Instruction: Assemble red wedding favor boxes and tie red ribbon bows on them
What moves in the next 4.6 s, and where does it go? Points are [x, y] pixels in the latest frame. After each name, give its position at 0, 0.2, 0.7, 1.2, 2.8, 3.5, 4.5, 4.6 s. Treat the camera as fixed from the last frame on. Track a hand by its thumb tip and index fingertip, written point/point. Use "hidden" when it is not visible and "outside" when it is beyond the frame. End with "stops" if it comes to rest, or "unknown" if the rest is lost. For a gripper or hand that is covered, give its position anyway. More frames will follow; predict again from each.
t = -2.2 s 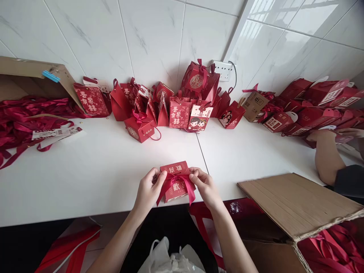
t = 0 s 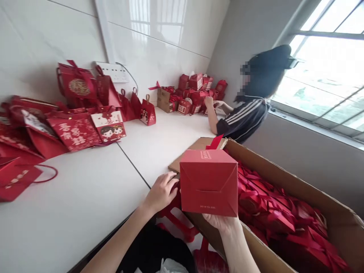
red favor box with gold characters and ribbon bow: [209, 183] [247, 185] [259, 172] [240, 153] hidden [204, 176] stops
triangular red box with bride and groom picture and gold loop: [148, 113] [148, 113] [148, 113] [148, 113] [145, 118] [104, 194] [86, 212] [85, 212]
left hand: [173, 189]/[178, 183] [167, 189]/[172, 180] [169, 187]/[171, 183] [169, 188]/[171, 185] unknown
right hand: [223, 176]/[201, 179] [247, 199]/[277, 181] [263, 178]/[280, 165] [251, 154]/[237, 154] [143, 107]/[146, 105] [108, 179]/[110, 183] [76, 197]/[79, 199] [76, 197]/[79, 199]

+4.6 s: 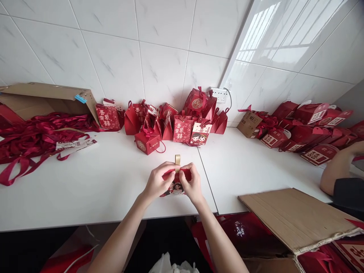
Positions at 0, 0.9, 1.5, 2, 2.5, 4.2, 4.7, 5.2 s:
triangular red box with bride and groom picture and gold loop: [175, 182] [176, 204] [174, 208] [203, 171] [194, 188] [317, 267] [306, 262] [306, 262]
red favor box with gold characters and ribbon bow: hidden hidden hidden hidden hidden hidden [165, 151] [156, 153]
left hand: [175, 170]/[180, 168] [169, 179]/[169, 180] [164, 181]/[163, 180] [187, 196]/[175, 169] [190, 193]/[171, 163] outside outside [171, 161]/[159, 151]
right hand: [181, 170]/[181, 173] [187, 166]/[186, 172] [186, 191]/[181, 182] [218, 176]/[208, 170] [215, 178]/[200, 176] outside unknown

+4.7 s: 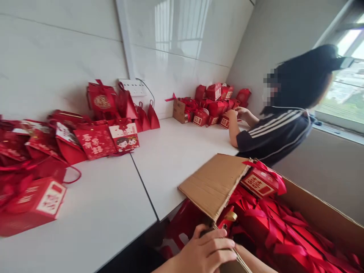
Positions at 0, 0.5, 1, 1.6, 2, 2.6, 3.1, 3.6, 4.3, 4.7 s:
red favor box with gold characters and ribbon bow: [31, 203] [5, 219] [49, 234] [49, 248] [46, 249] [55, 248] [58, 248] [63, 254] [74, 248] [79, 249]
left hand: [218, 256]/[230, 255] [64, 207]/[12, 210] [39, 239]/[26, 211] [12, 255]/[18, 248] [20, 237]/[11, 263] [32, 239]/[17, 270] [30, 241]/[33, 255] [42, 244]/[36, 266] [50, 245]/[52, 253] outside

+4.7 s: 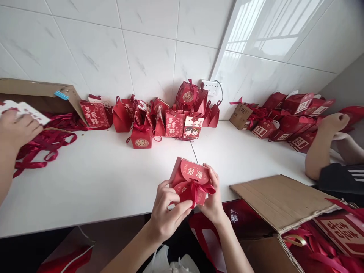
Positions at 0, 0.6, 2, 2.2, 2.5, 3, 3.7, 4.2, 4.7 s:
red favor box with gold characters and ribbon bow: [189, 182] [350, 263] hidden hidden hidden hidden hidden hidden hidden
red box with round gold emblem, cord handle and bow: [142, 136] [142, 136] [142, 136] [142, 136] [140, 132] [163, 158] [164, 158] [164, 164] [162, 163]
left hand: [189, 202]/[193, 205] outside/[301, 251] [234, 198]/[246, 186] [163, 139]/[155, 128] [149, 136]/[129, 128] [155, 156]/[155, 138] [156, 149]/[156, 144] [160, 148]/[158, 154] [157, 147]/[152, 154]
right hand: [192, 190]/[211, 168] outside/[292, 230] unknown

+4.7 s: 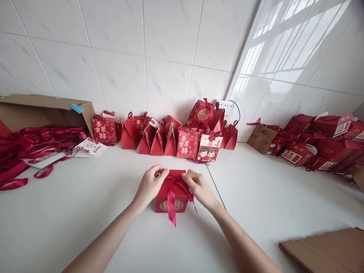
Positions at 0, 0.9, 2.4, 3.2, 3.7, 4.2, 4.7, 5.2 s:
red box with round gold emblem, cord handle and bow: [172, 193] [175, 191] [176, 191] [181, 195] [181, 197] [182, 197] [182, 197] [182, 194]
left hand: [169, 170]/[161, 180] [167, 171]/[157, 182] [174, 175]/[165, 185] [171, 176]/[162, 187] [170, 179]/[160, 190] [172, 176]/[161, 189] [173, 176]/[161, 189] [170, 173]/[165, 182]
right hand: [182, 173]/[192, 188] [187, 173]/[193, 183] [181, 202]/[178, 200] [189, 182]/[197, 192] [192, 193]/[207, 202] [195, 211]/[207, 228] [196, 218]/[201, 235] [205, 186]/[209, 205]

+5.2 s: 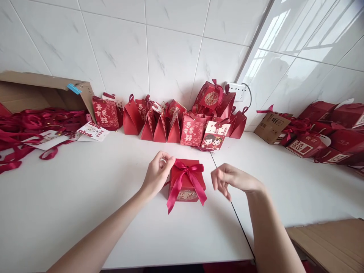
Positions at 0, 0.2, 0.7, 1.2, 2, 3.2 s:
red box with round gold emblem, cord handle and bow: [186, 181] [186, 183] [186, 179] [186, 179] [185, 179] [189, 156]
left hand: [174, 160]/[168, 168] [178, 161]/[172, 170] [175, 162]/[169, 172] [174, 161]/[169, 171] [173, 159]/[168, 168] [155, 152]/[154, 158]
right hand: [211, 174]/[213, 193] [197, 161]/[204, 176] [194, 158]/[201, 171] [195, 159]/[201, 171] [201, 159]/[203, 160] [194, 168]/[202, 143]

